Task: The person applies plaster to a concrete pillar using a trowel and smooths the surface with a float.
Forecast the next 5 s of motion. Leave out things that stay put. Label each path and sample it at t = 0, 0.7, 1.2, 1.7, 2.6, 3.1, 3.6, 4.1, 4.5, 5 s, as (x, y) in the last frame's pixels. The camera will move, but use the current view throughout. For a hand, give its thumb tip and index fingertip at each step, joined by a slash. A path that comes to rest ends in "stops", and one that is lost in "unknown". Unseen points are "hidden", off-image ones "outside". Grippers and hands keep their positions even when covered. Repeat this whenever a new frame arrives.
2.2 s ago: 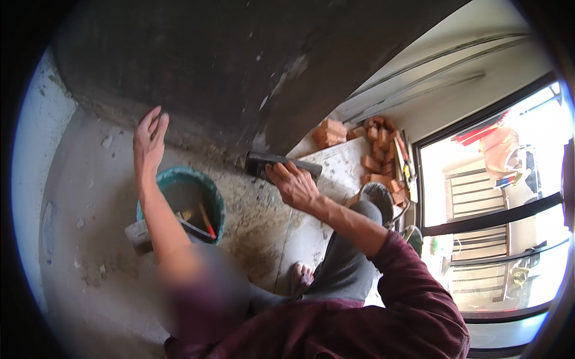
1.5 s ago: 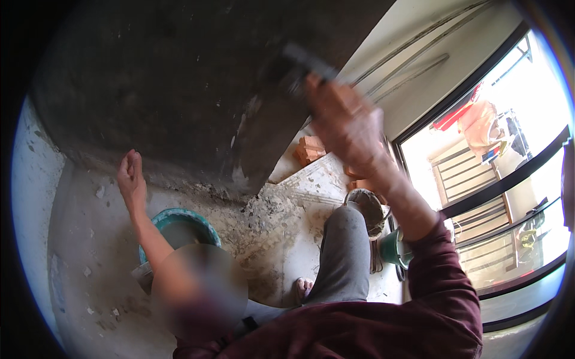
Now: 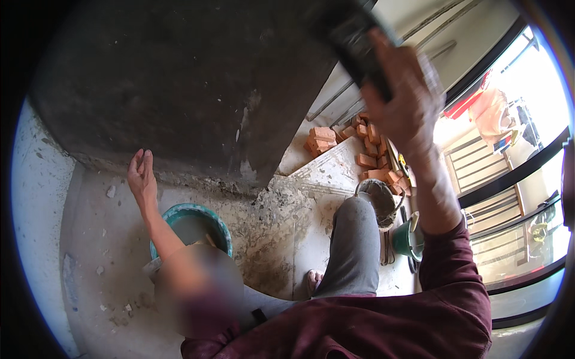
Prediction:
dark rectangular plastering float: (356, 47) (372, 44) (364, 113) (312, 105) (294, 106) (354, 58) (351, 130) (287, 162) (302, 118) (340, 142)
left hand: (148, 152)/(141, 151) (148, 152)/(142, 150) (148, 149)/(142, 148) (150, 166)/(144, 164) (170, 158)/(169, 155) (161, 164)/(161, 159) (161, 162)/(162, 158) (164, 166)/(165, 161) (166, 164)/(168, 161) (167, 162)/(170, 156)
right hand: (371, 85)/(364, 41) (372, 60)/(370, 22) (362, 133)/(379, 97) (319, 105)/(330, 83) (312, 135)/(299, 121) (356, 76)/(355, 39) (348, 147)/(361, 121) (291, 166)/(300, 150) (324, 97)/(335, 75) (349, 164)/(362, 140)

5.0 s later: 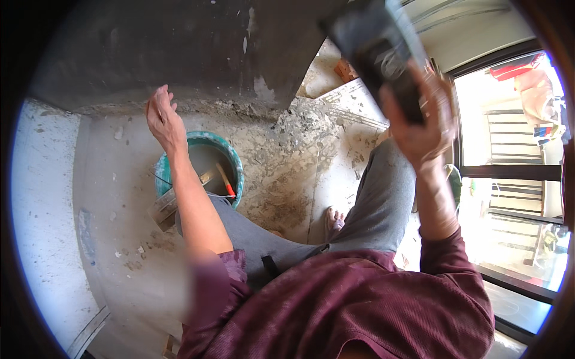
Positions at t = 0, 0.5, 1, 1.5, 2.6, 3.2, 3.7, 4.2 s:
dark rectangular plastering float: (379, 56) (321, 41) (324, 50) (248, 143) (275, 159) (266, 124) (257, 95) (260, 116)
left hand: (156, 93)/(162, 86) (138, 100)/(150, 91) (133, 103)/(143, 95) (180, 168)/(155, 147) (260, 171)/(260, 156) (259, 119)/(258, 120) (243, 95)/(241, 89) (247, 112)/(250, 112)
right hand: (390, 88)/(412, 57) (327, 71)/(307, 48) (322, 78)/(294, 62) (259, 144)/(254, 119) (285, 146)/(275, 156) (313, 203)/(307, 201) (315, 205)/(311, 199) (316, 214)/(308, 206)

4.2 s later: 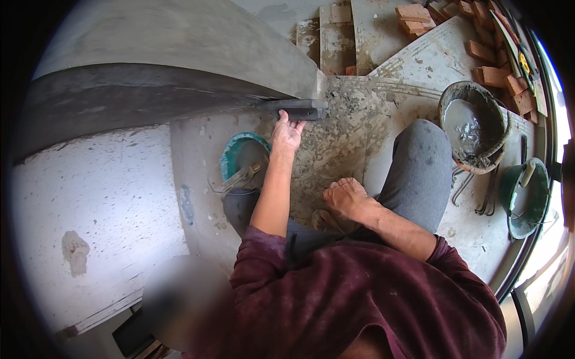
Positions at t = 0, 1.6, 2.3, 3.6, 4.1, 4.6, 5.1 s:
dark rectangular plastering float: (295, 109) (152, 119) (308, 102) (203, 141) (210, 163) (224, 149) (223, 148)
steel trowel with wooden handle: (523, 184) (523, 184) (523, 184) (523, 184) (523, 192) (537, 213) (534, 226)
left hand: (279, 109)/(287, 106) (146, 134)/(148, 117) (299, 104)/(301, 103) (200, 147)/(207, 138) (208, 168)/(209, 156) (216, 155)/(222, 142) (216, 158)/(221, 144)
right hand: (335, 206)/(332, 196) (332, 197)/(335, 192) (353, 201)/(352, 198) (445, 209)/(446, 187) (542, 169)/(534, 164) (549, 235)/(548, 229) (534, 223)/(537, 216)

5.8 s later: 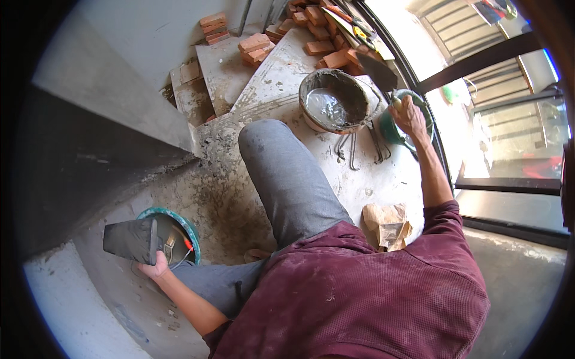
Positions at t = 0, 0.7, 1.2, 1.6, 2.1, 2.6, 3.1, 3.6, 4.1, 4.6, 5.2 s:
steel trowel with wooden handle: (382, 79) (333, 102) (338, 112) (329, 72) (228, 156) (214, 131) (219, 148) (201, 123) (206, 141) (187, 127) (186, 113)
left hand: (131, 247)/(132, 232) (132, 246)/(132, 232) (134, 246)/(134, 232) (135, 247)/(132, 229) (129, 263)/(122, 245) (130, 264)/(122, 246) (129, 260)/(123, 243) stops
right hand: (389, 107)/(399, 101) (354, 105)/(352, 103) (355, 128)/(357, 118) (352, 109)/(353, 94) (258, 167)/(256, 152) (246, 151)/(247, 133) (242, 162)/(237, 149) (237, 141)/(231, 124) (232, 154)/(226, 142) (229, 145)/(227, 132) (230, 134)/(220, 116)

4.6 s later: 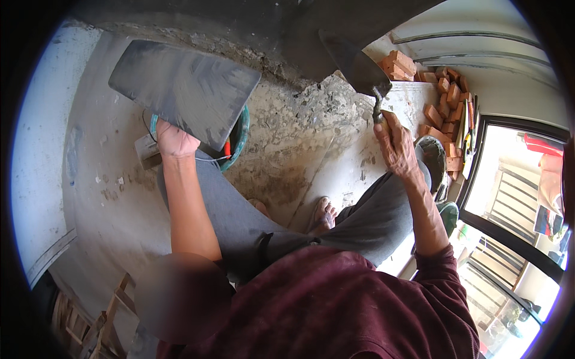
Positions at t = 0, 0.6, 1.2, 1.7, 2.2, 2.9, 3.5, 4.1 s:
dark rectangular plastering float: (186, 91) (185, 91) (210, 91) (277, 98) (277, 80) (260, 75) (286, 69) (262, 81)
steel trowel with wooden handle: (363, 74) (390, 72) (399, 68) (443, 175) (420, 174) (419, 172) (427, 175) (439, 186)
left hand: (159, 101)/(177, 79) (162, 100)/(181, 79) (197, 96)/(210, 82) (269, 98)/(272, 90) (267, 73)/(270, 73) (248, 76)/(251, 69) (271, 56)/(275, 56) (254, 79)/(255, 72)
right hand: (377, 127)/(380, 114) (396, 125)/(402, 106) (405, 129)/(412, 110) (444, 203)/(448, 192) (423, 199)/(425, 188) (419, 199)/(423, 187) (432, 200)/(440, 185) (414, 190)/(423, 169)

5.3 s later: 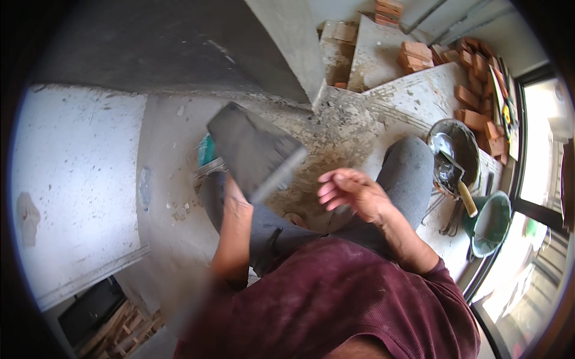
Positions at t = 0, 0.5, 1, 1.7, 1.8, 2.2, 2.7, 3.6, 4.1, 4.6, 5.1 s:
dark rectangular plastering float: (255, 151) (303, 160) (431, 137) (445, 149) (440, 141) (463, 169) (485, 236) (402, 124) (304, 97) (321, 97) (306, 105)
left hand: (238, 150)/(254, 135) (302, 157)/(320, 148) (425, 116)/(432, 125) (439, 131)/(448, 143) (434, 127)/(443, 139) (463, 150)/(467, 163) (407, 232)/(418, 228) (164, 30)/(135, 8) (152, 42)/(128, 18) (148, 49)/(135, 11) (133, 54)/(129, 15)
right hand: (339, 176)/(324, 178) (377, 177)/(370, 170) (462, 207)/(466, 206) (441, 208)/(445, 206) (445, 201)/(447, 201) (469, 188)/(457, 177) (496, 229)/(496, 227) (415, 139)/(421, 121) (307, 105)/(329, 83) (329, 98)/(344, 83) (323, 106)/(335, 91)

